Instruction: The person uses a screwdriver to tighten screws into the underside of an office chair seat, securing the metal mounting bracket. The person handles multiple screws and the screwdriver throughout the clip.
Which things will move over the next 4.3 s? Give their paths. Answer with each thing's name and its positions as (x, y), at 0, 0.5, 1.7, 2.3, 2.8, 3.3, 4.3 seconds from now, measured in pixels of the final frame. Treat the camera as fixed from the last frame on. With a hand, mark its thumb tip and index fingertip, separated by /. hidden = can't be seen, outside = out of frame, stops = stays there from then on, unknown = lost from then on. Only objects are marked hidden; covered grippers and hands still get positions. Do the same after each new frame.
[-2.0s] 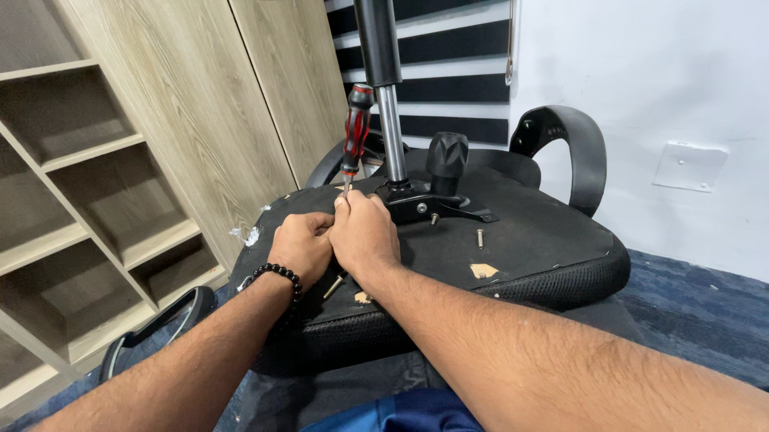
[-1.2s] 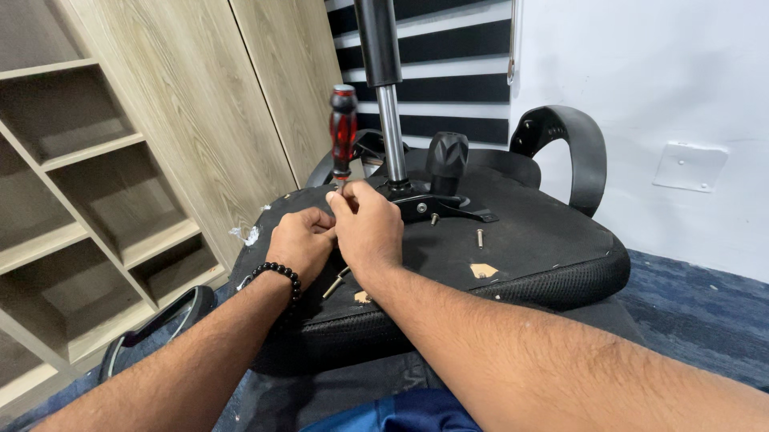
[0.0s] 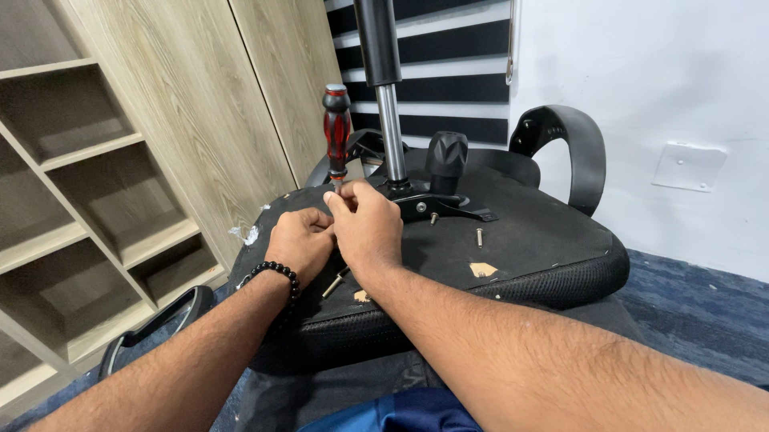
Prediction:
red and black screwdriver: (338, 148) (322, 149) (332, 149) stops

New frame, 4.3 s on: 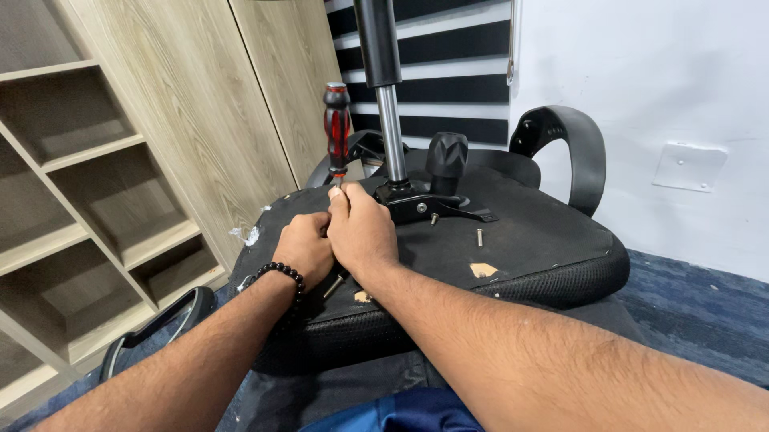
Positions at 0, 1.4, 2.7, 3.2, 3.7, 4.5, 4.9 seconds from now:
red and black screwdriver: (338, 146) (333, 147) (344, 147) (338, 149) (348, 149) (347, 148) (305, 158)

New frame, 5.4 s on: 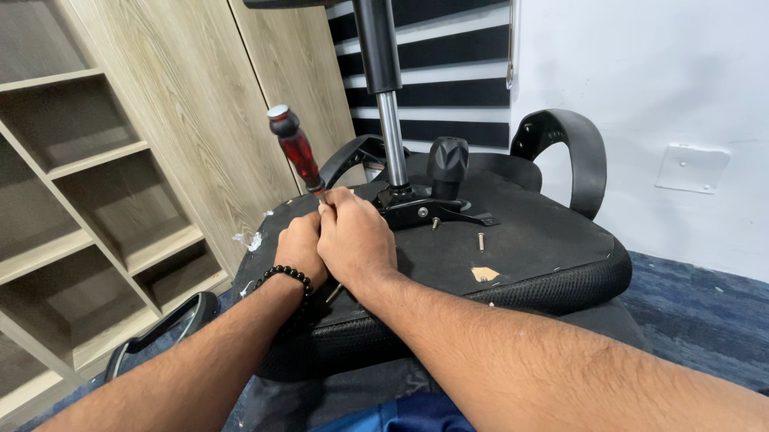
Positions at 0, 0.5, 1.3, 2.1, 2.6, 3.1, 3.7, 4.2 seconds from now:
red and black screwdriver: (305, 166) (320, 156) (371, 156) (355, 155) (336, 156) (354, 156) (365, 156) (348, 159)
right hand: (325, 207)/(329, 205) (328, 199)/(334, 202) (350, 195)/(352, 204) (341, 198)/(347, 204) (336, 202)/(340, 200) (339, 197)/(348, 198) (342, 198)/(349, 204) (334, 198)/(343, 203)

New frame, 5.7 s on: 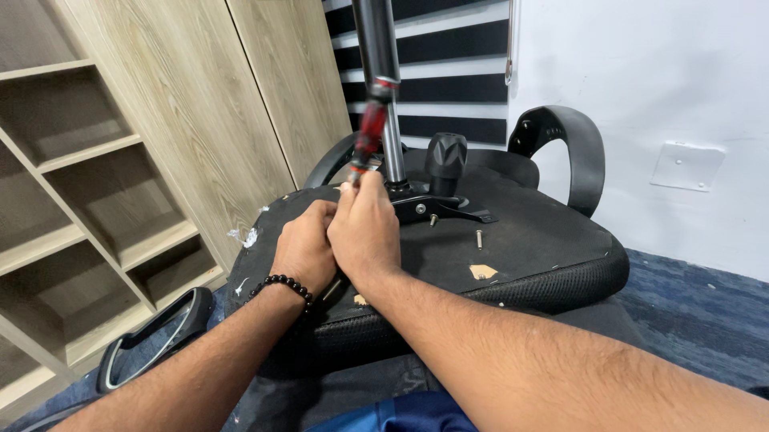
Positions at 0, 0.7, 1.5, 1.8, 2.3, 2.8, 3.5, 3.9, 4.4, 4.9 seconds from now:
red and black screwdriver: (367, 143) (377, 143) (406, 165) (419, 154) (464, 159) (536, 155) (592, 152) (534, 153) (440, 174) (419, 186)
left hand: (344, 228)/(337, 214) (361, 246)/(348, 239) (394, 251)/(381, 237) (400, 256)/(381, 239) (341, 216)/(335, 212) (391, 233)/(368, 221) (418, 252)/(394, 231) (388, 228)/(375, 223) (293, 190)/(336, 216) (206, 228)/(256, 265)
right hand: (345, 185)/(353, 189) (360, 185)/(368, 187) (392, 182)/(396, 181) (404, 177)/(411, 180) (448, 180)/(453, 181) (504, 177)/(504, 179) (554, 176)/(557, 181) (503, 184)/(502, 187) (417, 211)/(412, 215) (394, 229)/(390, 227)

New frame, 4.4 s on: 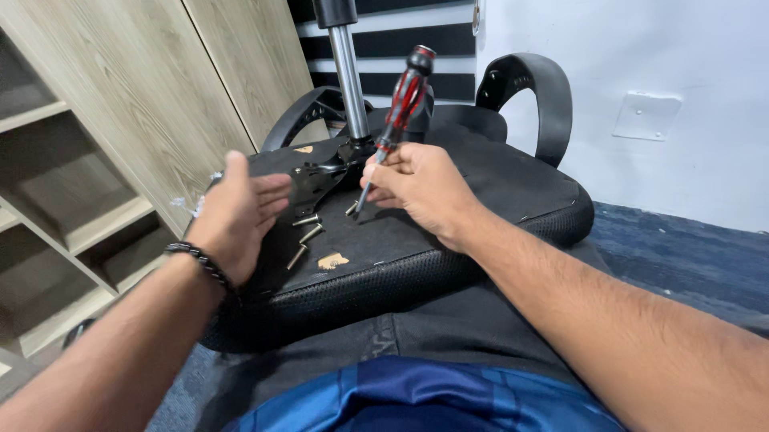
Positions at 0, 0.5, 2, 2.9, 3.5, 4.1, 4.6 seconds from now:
red and black screwdriver: (394, 126) (371, 141) (524, 106) (514, 111) (510, 117) stops
long silver screw: (296, 257) (296, 257) (296, 257) (296, 257) (296, 257) (295, 250) (315, 250)
left hand: (231, 152)/(287, 181) (122, 199)/(195, 239) (450, 253)/(445, 235) (456, 238)/(442, 237) (274, 246)/(229, 251) (309, 249)/(288, 250) (308, 254)/(319, 236)
right hand: (371, 169)/(368, 174) (346, 189)/(343, 189) (484, 143)/(485, 150) (475, 155)/(478, 162) (470, 158)/(475, 169) stops

